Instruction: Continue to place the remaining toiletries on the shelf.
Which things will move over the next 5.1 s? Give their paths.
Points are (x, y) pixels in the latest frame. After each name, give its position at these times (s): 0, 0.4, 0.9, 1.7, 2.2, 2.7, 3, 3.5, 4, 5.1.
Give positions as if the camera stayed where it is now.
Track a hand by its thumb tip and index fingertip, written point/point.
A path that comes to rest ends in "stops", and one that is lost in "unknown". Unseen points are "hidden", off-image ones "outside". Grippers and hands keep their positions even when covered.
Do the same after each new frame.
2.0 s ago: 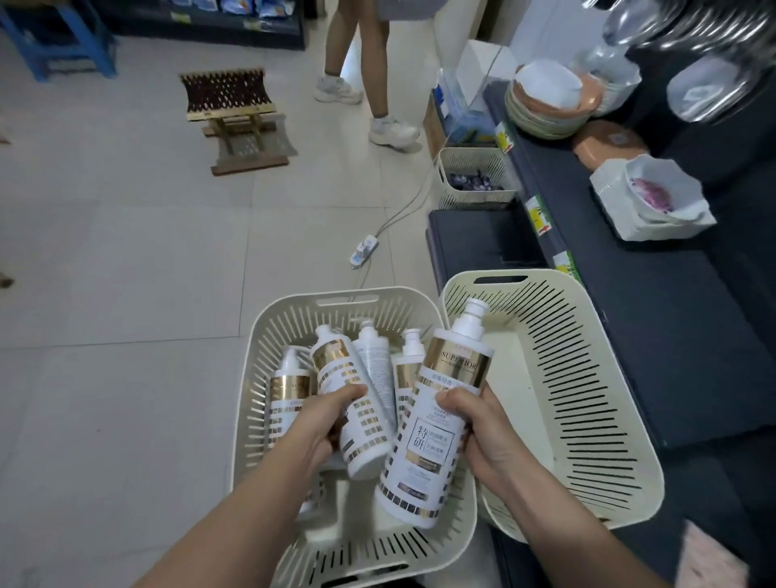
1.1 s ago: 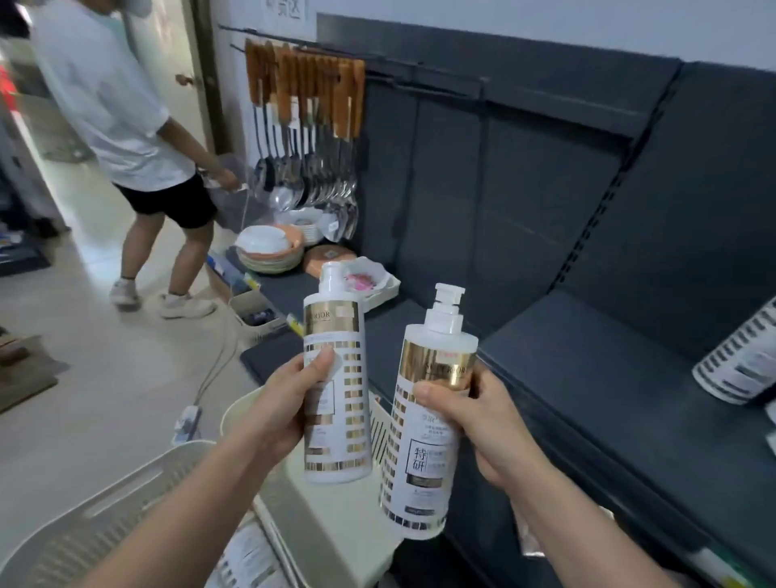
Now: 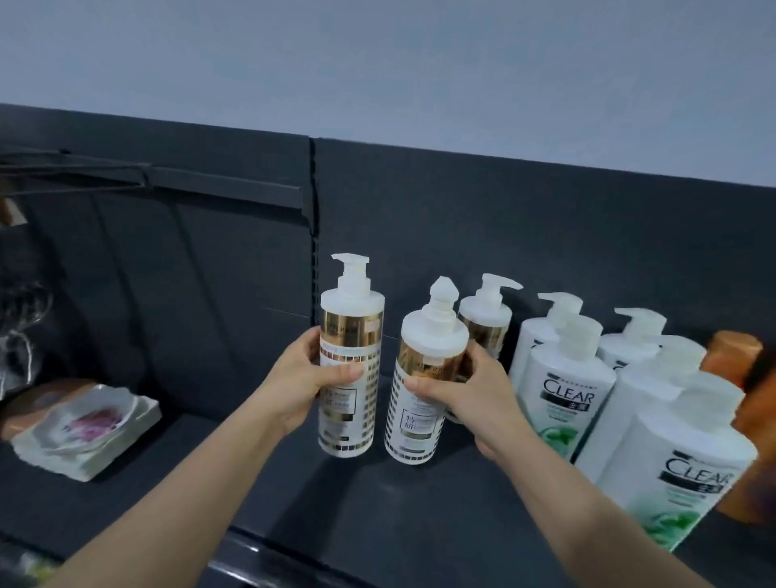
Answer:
white and gold pump bottle: (349, 364) (358, 341) (358, 336) (360, 327) (356, 335) stops
white and gold pump bottle: (424, 378) (406, 351) (405, 338) (399, 332) (405, 336) stops
left hand: (371, 376)/(354, 339) (365, 353)/(357, 317) (360, 349)/(353, 315) (352, 343)/(342, 304) (197, 465)/(178, 422) outside outside unknown
right hand: (403, 385)/(429, 334) (391, 357)/(413, 324) (390, 342)/(415, 317) (385, 331)/(442, 290) (270, 429)/(289, 364) outside outside outside outside outside

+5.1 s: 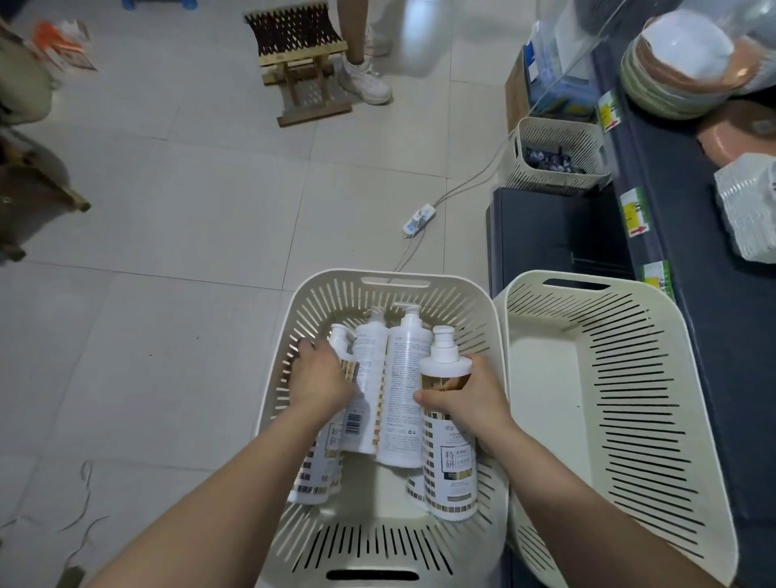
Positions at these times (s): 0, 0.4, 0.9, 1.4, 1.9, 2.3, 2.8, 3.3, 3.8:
white and gold pump bottle: (324, 424) (327, 438) (400, 404) (588, 466) outside hidden hidden hidden hidden
white and gold pump bottle: (447, 430) (448, 432) (494, 456) outside hidden hidden hidden hidden hidden
left hand: (357, 389)/(327, 349) (359, 416)/(342, 382) (415, 414)/(423, 338) (713, 450)/(650, 358) unknown
right hand: (413, 397)/(450, 370) (416, 411)/(452, 375) (479, 431)/(516, 391) (760, 578)/outside unknown

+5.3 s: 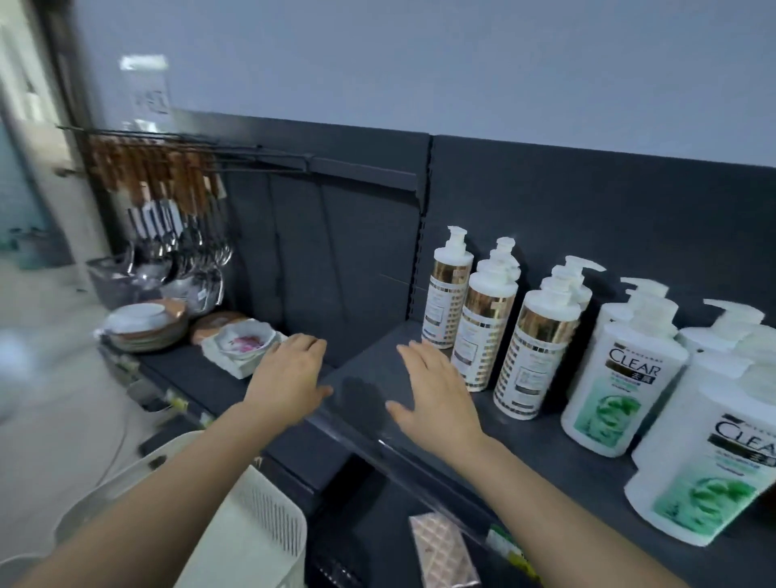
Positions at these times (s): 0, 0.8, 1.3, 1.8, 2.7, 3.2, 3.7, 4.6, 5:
white and gold pump bottle: hidden outside outside outside outside outside outside (111, 526) (277, 438)
white and gold pump bottle: hidden outside outside outside outside outside outside (245, 513) (389, 428)
left hand: (336, 382)/(326, 337) outside outside outside outside outside outside (126, 427)/(149, 453) (313, 368)/(330, 373)
right hand: (384, 394)/(399, 335) outside/(66, 540) outside outside outside outside outside (176, 473)/(211, 451) (351, 393)/(371, 369)

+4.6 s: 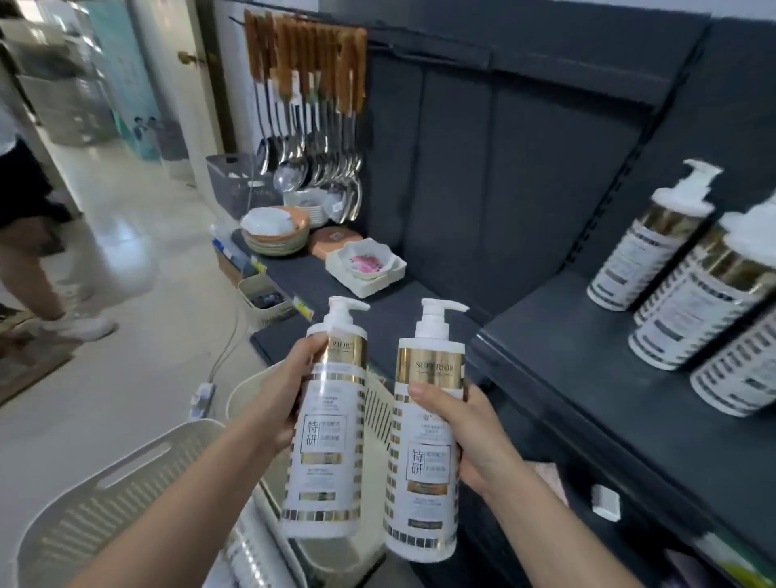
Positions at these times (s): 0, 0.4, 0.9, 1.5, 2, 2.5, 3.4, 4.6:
white and gold pump bottle: (326, 427) (541, 397) (675, 274) (654, 247) (648, 250) (669, 215) (691, 210) hidden
white and gold pump bottle: (426, 439) (634, 403) (710, 335) (686, 315) (677, 305) (643, 284) (625, 271) hidden
left hand: (334, 338)/(349, 366) (610, 331)/(573, 329) (710, 242)/(689, 222) (683, 230)/(675, 216) (632, 264)/(647, 239) (624, 259)/(650, 241) (603, 312)/(605, 285) outside/(109, 574)
right hand: (405, 401)/(411, 379) (643, 367)/(631, 336) (706, 315)/(746, 286) (669, 305)/(712, 273) (651, 299)/(702, 268) (617, 277)/(661, 248) (598, 264)/(651, 249) (221, 543)/(228, 485)

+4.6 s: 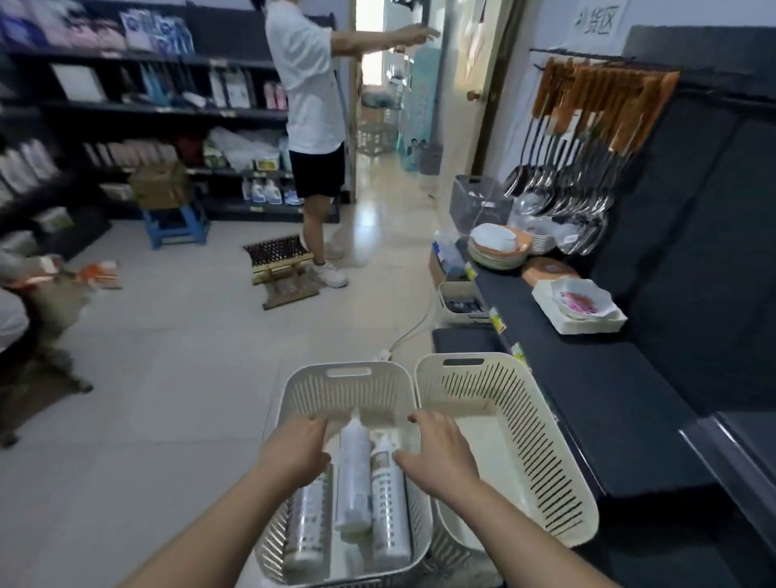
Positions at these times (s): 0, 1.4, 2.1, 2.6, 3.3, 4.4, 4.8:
white and gold pump bottle: (353, 475) (354, 480) (333, 471) (333, 431) (482, 430) outside outside
white and gold pump bottle: (388, 503) (386, 504) (373, 496) (386, 449) (554, 457) outside outside
left hand: (329, 452)/(325, 422) (360, 436)/(348, 466) (332, 425)/(351, 448) (337, 393)/(355, 418) (499, 392)/(508, 411) outside outside
right hand: (395, 445)/(409, 412) (370, 503)/(393, 495) (358, 466)/(367, 484) (394, 417)/(376, 437) (544, 418)/(553, 416) outside outside

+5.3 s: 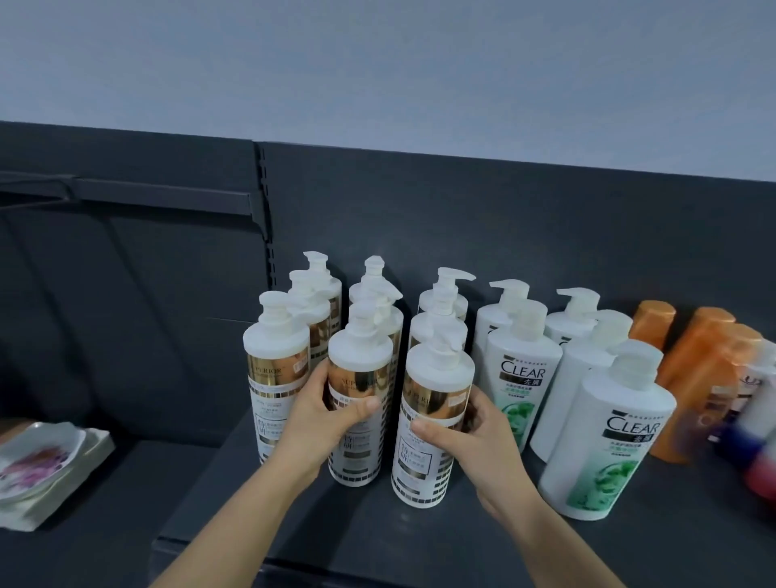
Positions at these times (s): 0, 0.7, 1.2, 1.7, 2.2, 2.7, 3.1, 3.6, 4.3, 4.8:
left hand: (384, 406)/(358, 354) (378, 420)/(356, 369) (364, 446)/(346, 382) outside unknown
right hand: (412, 435)/(430, 390) (401, 438)/(429, 396) (414, 432)/(478, 383) outside outside unknown

